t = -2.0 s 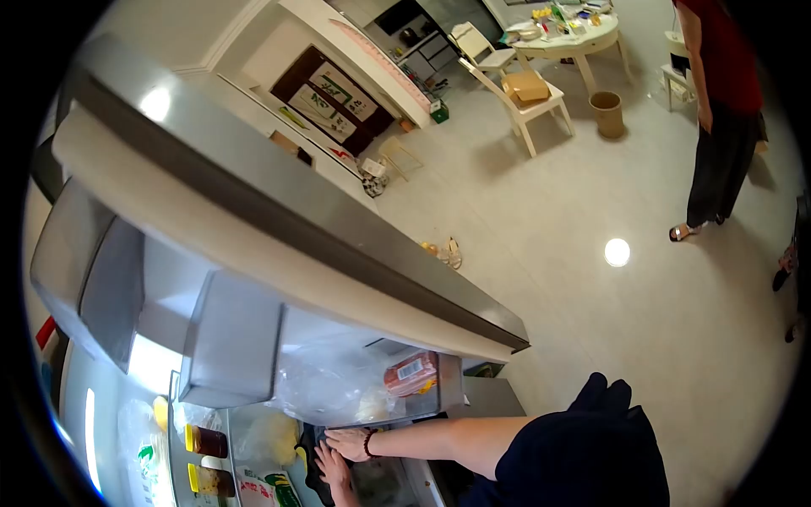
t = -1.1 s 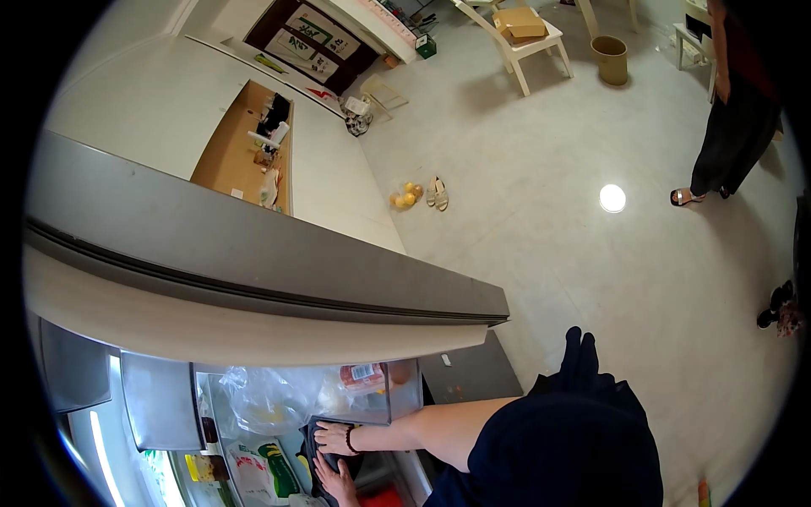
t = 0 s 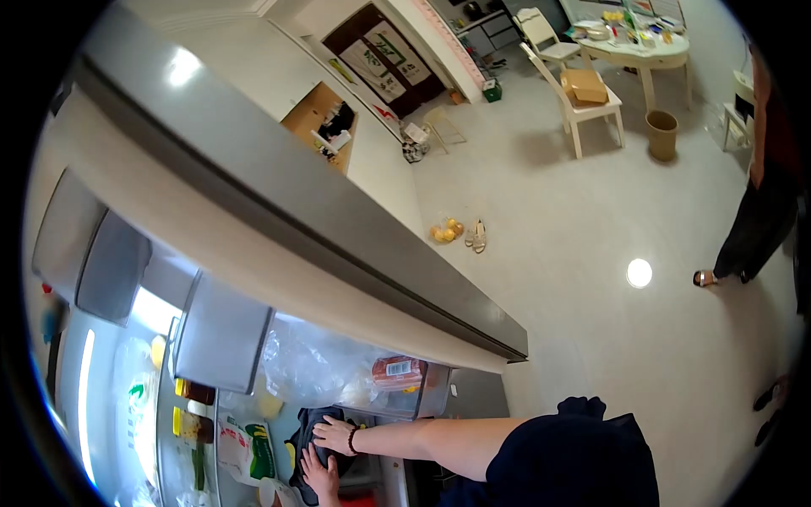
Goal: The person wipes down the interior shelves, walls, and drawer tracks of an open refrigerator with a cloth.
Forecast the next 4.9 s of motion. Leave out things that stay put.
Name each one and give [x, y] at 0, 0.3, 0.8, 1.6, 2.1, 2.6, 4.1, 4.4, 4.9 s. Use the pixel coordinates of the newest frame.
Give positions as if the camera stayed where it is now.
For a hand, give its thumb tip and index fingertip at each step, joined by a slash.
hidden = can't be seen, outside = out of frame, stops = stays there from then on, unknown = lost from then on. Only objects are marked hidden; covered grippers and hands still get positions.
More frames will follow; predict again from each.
dark gray and yellow cloth: [317, 450] [309, 453] [313, 449] [319, 487] hidden hidden hidden hidden hidden
left hand: [333, 459]/[309, 445] [333, 464]/[307, 453] [335, 447]/[309, 446] [319, 488]/[320, 486] unknown
right hand: [329, 448]/[318, 441] [325, 455]/[316, 453] [308, 445]/[306, 435] [294, 482]/[307, 475] unknown

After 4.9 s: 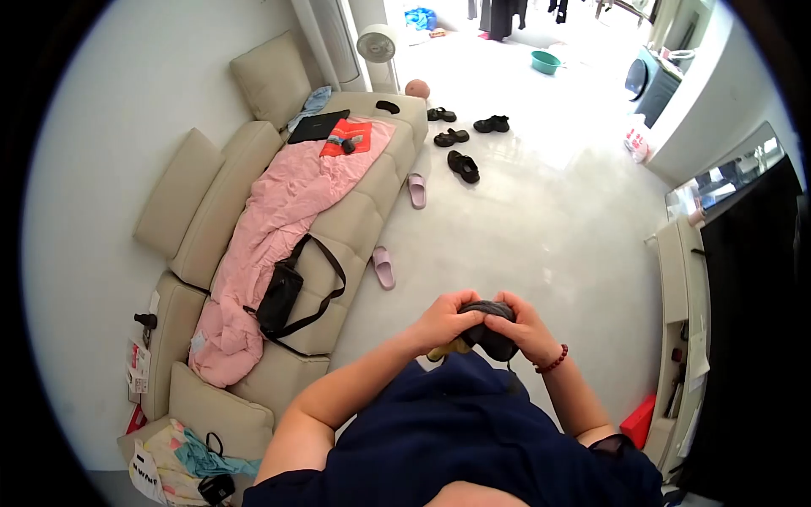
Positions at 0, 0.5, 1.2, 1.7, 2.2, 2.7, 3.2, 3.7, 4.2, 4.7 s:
dark gray and yellow cloth: [484, 331] [500, 258] [487, 252] [468, 196] [381, 111] [405, 89] [424, 83] [377, 75] [358, 74] [345, 71]
left hand: [483, 314]/[482, 315] [501, 237]/[501, 240] [487, 229]/[489, 232] [470, 176]/[472, 180] [383, 104]/[385, 108] [402, 86]/[404, 88] [419, 81]/[419, 82] [373, 72]/[373, 74] [354, 69]/[354, 71] [340, 65]/[340, 66]
right hand: [487, 317]/[491, 317] [505, 236]/[507, 239] [489, 227]/[492, 230] [472, 175]/[475, 177] [382, 102]/[387, 105] [400, 79]/[405, 85] [421, 74]/[424, 78] [378, 75]/[381, 75] [360, 72]/[364, 72] [344, 65]/[347, 65]

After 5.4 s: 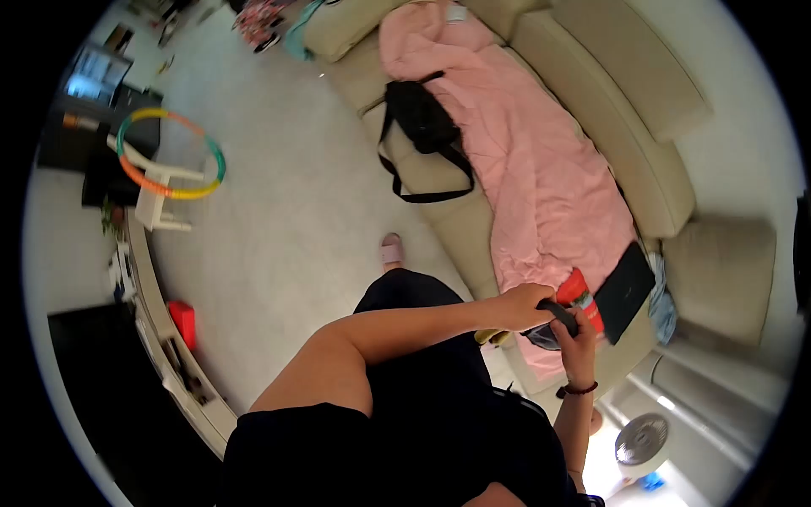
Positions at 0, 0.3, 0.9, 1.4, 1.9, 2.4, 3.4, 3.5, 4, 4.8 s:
dark gray and yellow cloth: [542, 328] [462, 242] [312, 101] [241, 54] [212, 16] [167, 34] [131, 54] [126, 58] [115, 73] [92, 102]
left hand: [549, 318]/[547, 311] [457, 230]/[459, 226] [305, 96]/[308, 98] [236, 49]/[239, 51] [205, 13]/[209, 18] [160, 32]/[165, 33] [130, 66]/[129, 65] [123, 70]/[122, 69] [107, 83]/[106, 83] [92, 102]/[91, 104]
right hand: [553, 322]/[557, 320] [466, 235]/[470, 233] [309, 98]/[317, 97] [240, 48]/[246, 49] [209, 12]/[212, 15] [163, 33]/[168, 36] [127, 48]/[128, 49] [124, 51]/[125, 53] [118, 66]/[119, 66] [92, 100]/[91, 100]

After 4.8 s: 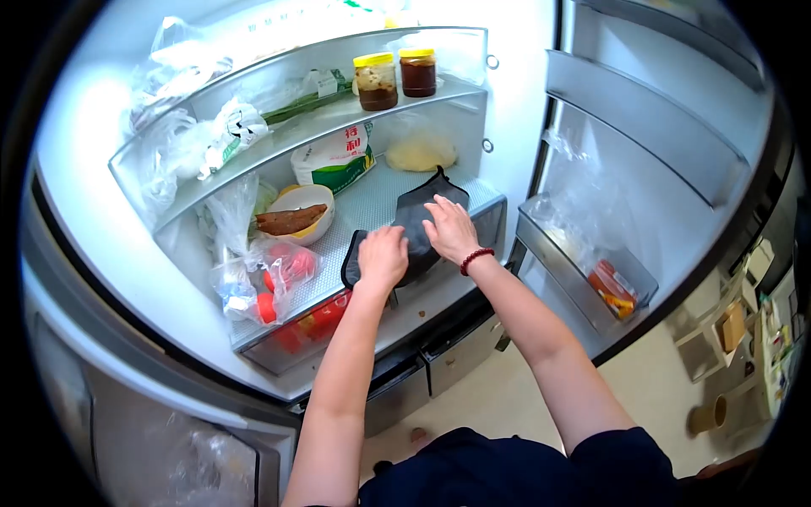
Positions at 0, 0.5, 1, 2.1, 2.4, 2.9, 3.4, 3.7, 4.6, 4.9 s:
dark gray and yellow cloth: [413, 232] [375, 209] [392, 211] [366, 212] [392, 199] [391, 203] [394, 202] [428, 183] [451, 183] [452, 195]
clear bag of pale yellow food: [419, 148] [419, 148] [419, 148] [419, 148] [418, 149] [402, 145] stops
left hand: [405, 241]/[400, 233] [396, 219]/[375, 206] [414, 236]/[395, 218] [402, 227]/[388, 214] [405, 229]/[394, 212] [405, 229]/[396, 212] [407, 226]/[396, 210] [441, 222]/[426, 202] [434, 205]/[431, 197] [441, 202]/[437, 190]
right hand: [424, 225]/[429, 207] [374, 201]/[376, 185] [392, 206]/[401, 193] [366, 207]/[356, 206] [436, 161]/[452, 156] [373, 155]/[380, 149] [388, 199]/[397, 199] [424, 173]/[433, 166] [437, 194]/[449, 190] [447, 191]/[451, 192]

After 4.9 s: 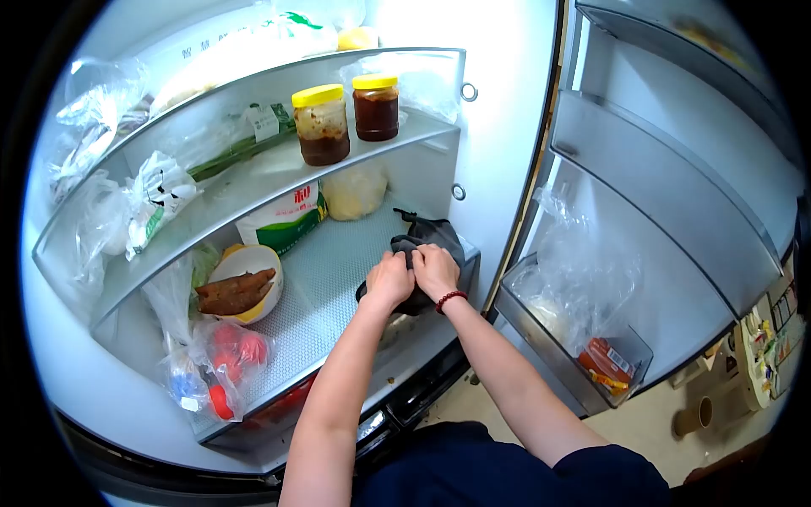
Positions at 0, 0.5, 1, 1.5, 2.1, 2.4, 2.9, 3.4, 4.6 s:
dark gray and yellow cloth: [421, 257] [436, 201] [430, 206] [430, 198] [437, 181] [407, 195] [425, 170] [422, 191] [468, 192]
left hand: [409, 269]/[403, 251] [430, 181]/[427, 176] [435, 169]/[412, 160] [429, 158]/[416, 149] [436, 152]/[440, 140] [391, 136]/[387, 131] [423, 148]/[421, 138] [414, 151]/[416, 147] [469, 187]/[483, 170]
right hand: [415, 252]/[419, 252] [443, 200]/[447, 195] [461, 213]/[460, 204] [454, 227]/[452, 218] [453, 232]/[445, 226] [451, 233]/[440, 230] [445, 231]/[436, 232] [445, 230]/[439, 234] [441, 232]/[434, 252]

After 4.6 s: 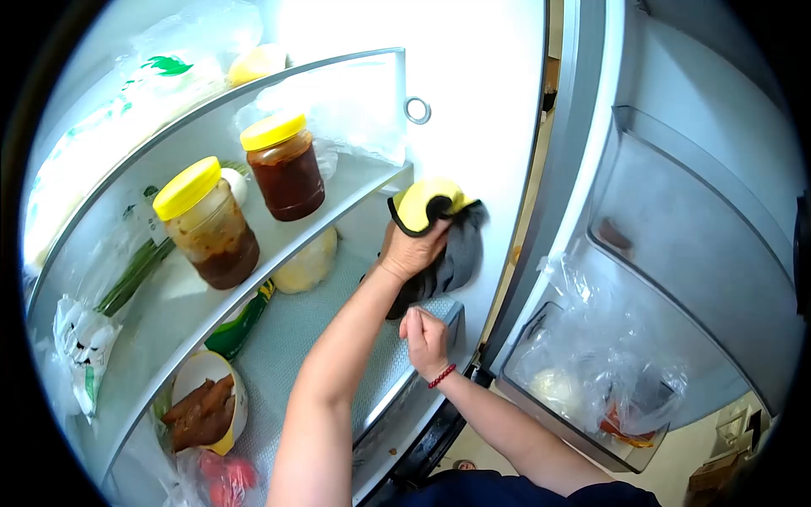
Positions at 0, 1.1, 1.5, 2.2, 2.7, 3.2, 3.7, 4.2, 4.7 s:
dark gray and yellow cloth: [437, 243] [405, 318] [409, 294] [440, 286] [412, 294] [421, 295] [431, 273] [392, 295] [407, 308]
left hand: [437, 234]/[452, 212] [395, 326]/[386, 292] [393, 274]/[378, 260] [421, 274]/[418, 255] [391, 278]/[390, 271] [421, 288]/[409, 269] [426, 266]/[418, 228] [373, 276]/[363, 271] [386, 296]/[383, 279]
right hand: [412, 309]/[407, 331] [395, 339]/[408, 307] [406, 322]/[417, 299] [422, 313]/[433, 279] [399, 306]/[410, 290] [419, 305]/[425, 290] [432, 290]/[431, 260] [376, 322]/[384, 300] [390, 337]/[392, 328]

